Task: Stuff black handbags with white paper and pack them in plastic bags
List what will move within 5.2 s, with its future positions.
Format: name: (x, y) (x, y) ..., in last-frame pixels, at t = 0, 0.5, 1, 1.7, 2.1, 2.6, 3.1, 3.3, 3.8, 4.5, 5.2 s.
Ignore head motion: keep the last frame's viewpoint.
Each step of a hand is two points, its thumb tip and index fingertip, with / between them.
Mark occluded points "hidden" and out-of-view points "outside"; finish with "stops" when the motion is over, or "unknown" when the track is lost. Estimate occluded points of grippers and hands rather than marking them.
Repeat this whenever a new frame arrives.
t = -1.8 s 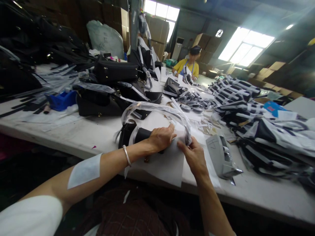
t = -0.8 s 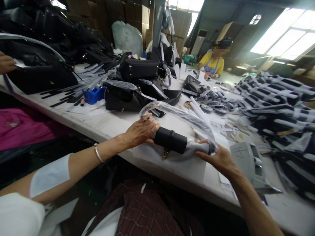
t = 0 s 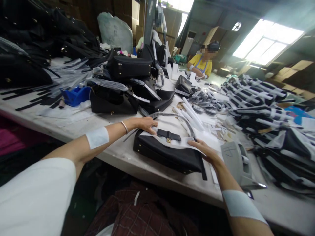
black handbag with gold clasp: (168, 147) (167, 148) (166, 147) (167, 143) (166, 141) (164, 141) (165, 140) (165, 140) (168, 138) (167, 138) (169, 141)
white protective sheet: (170, 142) (168, 141) (166, 144) (166, 144) (166, 143) (163, 141) (168, 139) (167, 141) (170, 139) (171, 139) (177, 139)
white foam roll: hidden hidden hidden hidden hidden hidden hidden hidden hidden (194, 125) (167, 175)
left hand: (154, 133)/(155, 129) (156, 134)/(162, 139) (152, 156)/(166, 143) (147, 143)/(160, 146) (146, 145)/(160, 147) (145, 145)/(158, 146) (167, 150)/(170, 132) (161, 146)/(163, 131) (162, 143)/(165, 130) (164, 153)/(172, 142) (164, 146)/(175, 145)
right hand: (189, 140)/(187, 143) (185, 143)/(175, 135) (180, 165)/(174, 142) (190, 163)/(173, 148) (181, 161)/(177, 145) (163, 149)/(168, 135) (164, 149)/(169, 136) (163, 148)/(169, 136) (165, 146)/(173, 133) (200, 140)/(200, 135) (183, 179)/(175, 172)

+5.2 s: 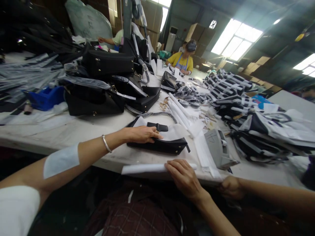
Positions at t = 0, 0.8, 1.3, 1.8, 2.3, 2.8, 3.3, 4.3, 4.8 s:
white protective sheet: (165, 134) (146, 128) (155, 133) (155, 134) (156, 136) (156, 135) (157, 131) (157, 136) (158, 137)
flat white foam pad: (197, 128) (197, 128) (197, 128) (197, 128) (197, 128) (197, 128) (197, 128) (196, 129) (196, 116)
right hand: (173, 170)/(165, 165) (162, 145)/(158, 131) (168, 143)/(161, 134) (168, 146)/(160, 137) (167, 147)/(161, 137) (163, 155)/(164, 140) (170, 143)/(165, 135) (193, 134)/(194, 127) (206, 122)/(208, 119)

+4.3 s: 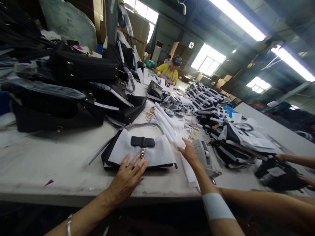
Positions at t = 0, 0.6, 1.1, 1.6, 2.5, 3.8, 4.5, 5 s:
white protective sheet: (143, 153) (144, 154) (128, 140) (125, 141) (126, 140) (128, 142) stops
flat white foam pad: (182, 139) (181, 128) (145, 155) (142, 155) (143, 156) stops
left hand: (145, 175)/(149, 163) (144, 175)/(148, 163) (143, 177)/(148, 165) (144, 176)/(146, 167) (143, 161)/(143, 147) (143, 174)/(149, 163) (145, 176)/(151, 163) (143, 171)/(151, 161)
right hand: (179, 146)/(181, 139) (193, 138)/(194, 133) (161, 156)/(164, 145) (146, 167)/(142, 154) (148, 167)/(141, 155) (162, 170)/(161, 158) (175, 163)/(171, 163) (162, 171)/(167, 164)

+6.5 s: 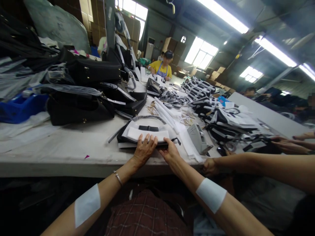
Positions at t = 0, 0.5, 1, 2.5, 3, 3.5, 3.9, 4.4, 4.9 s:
black handbag with gold clasp: (147, 134) (148, 131) (147, 126) (142, 121) (143, 120) (154, 131) (154, 135) (150, 134) (153, 135)
white protective sheet: (134, 125) (134, 122) (145, 119) hidden hidden (139, 121) (142, 124) (137, 123) (141, 123)
white foam roll: hidden (142, 139) (149, 130) (144, 121) (145, 121) (157, 135) hidden hidden hidden
flat white foam pad: (148, 136) (148, 129) (147, 122) (132, 117) (132, 117) (155, 127) (155, 136) (151, 135) (154, 136)
thin white wrapping strip: hidden hidden (187, 132) (159, 153) (162, 144) (164, 151) (169, 120) (161, 119) (165, 116)
left hand: (152, 144)/(157, 138) (149, 137)/(155, 132) (147, 132)/(152, 124) (142, 125)/(142, 115) (142, 126)/(142, 115) (157, 135)/(160, 129) (158, 143)/(162, 139) (155, 142)/(159, 138) (157, 143)/(161, 139)
right hand: (164, 138)/(164, 139) (168, 136)/(165, 137) (184, 141)/(185, 139) (147, 146)/(149, 135) (159, 126)/(157, 124) (182, 118)/(182, 118) (170, 118)/(170, 119) (155, 118)/(160, 120) (165, 121)/(164, 121)

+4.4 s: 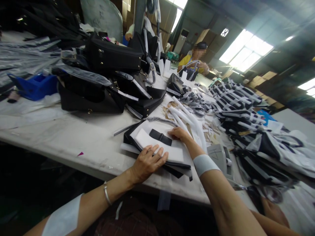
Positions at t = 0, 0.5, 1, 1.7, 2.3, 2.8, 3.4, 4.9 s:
white protective sheet: (146, 127) (150, 128) (150, 129) (151, 130) (150, 130) (151, 129) (151, 130) (153, 128)
thin white wrapping strip: (176, 134) (184, 135) (181, 156) (179, 161) (176, 160) (176, 162) (173, 177) (175, 153)
left hand: (161, 159)/(168, 155) (164, 160)/(171, 156) (165, 168)/(170, 157) (166, 171)/(173, 160) (170, 166)/(173, 161) (170, 168)/(173, 163) (168, 164)/(171, 164) (170, 162)/(171, 160)
right hand: (169, 125)/(174, 128) (181, 133)/(179, 131) (176, 163)/(170, 154) (170, 174)/(170, 159) (173, 165)/(171, 162) (177, 182)/(173, 172) (173, 195)/(161, 189) (171, 156)/(172, 160)

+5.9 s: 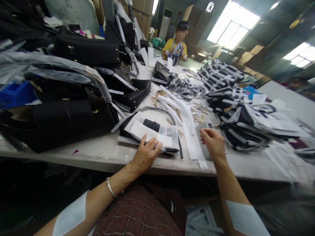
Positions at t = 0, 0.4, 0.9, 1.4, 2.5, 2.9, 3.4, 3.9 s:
piece of clear tape: hidden hidden (223, 146) (220, 164) (157, 136) (162, 133) hidden hidden
left hand: (158, 150)/(161, 146) (157, 150)/(162, 145) (157, 150)/(162, 145) (157, 150)/(162, 146) (156, 151)/(161, 145) (156, 150)/(161, 146) (157, 153)/(160, 148) (136, 133)/(138, 127)
right hand: (198, 130)/(199, 131) (217, 141)/(218, 145) (224, 145)/(229, 144) (217, 161)/(221, 164) (155, 141)/(159, 135) (161, 133)/(160, 117) (154, 146)/(153, 133) (162, 149)/(163, 135)

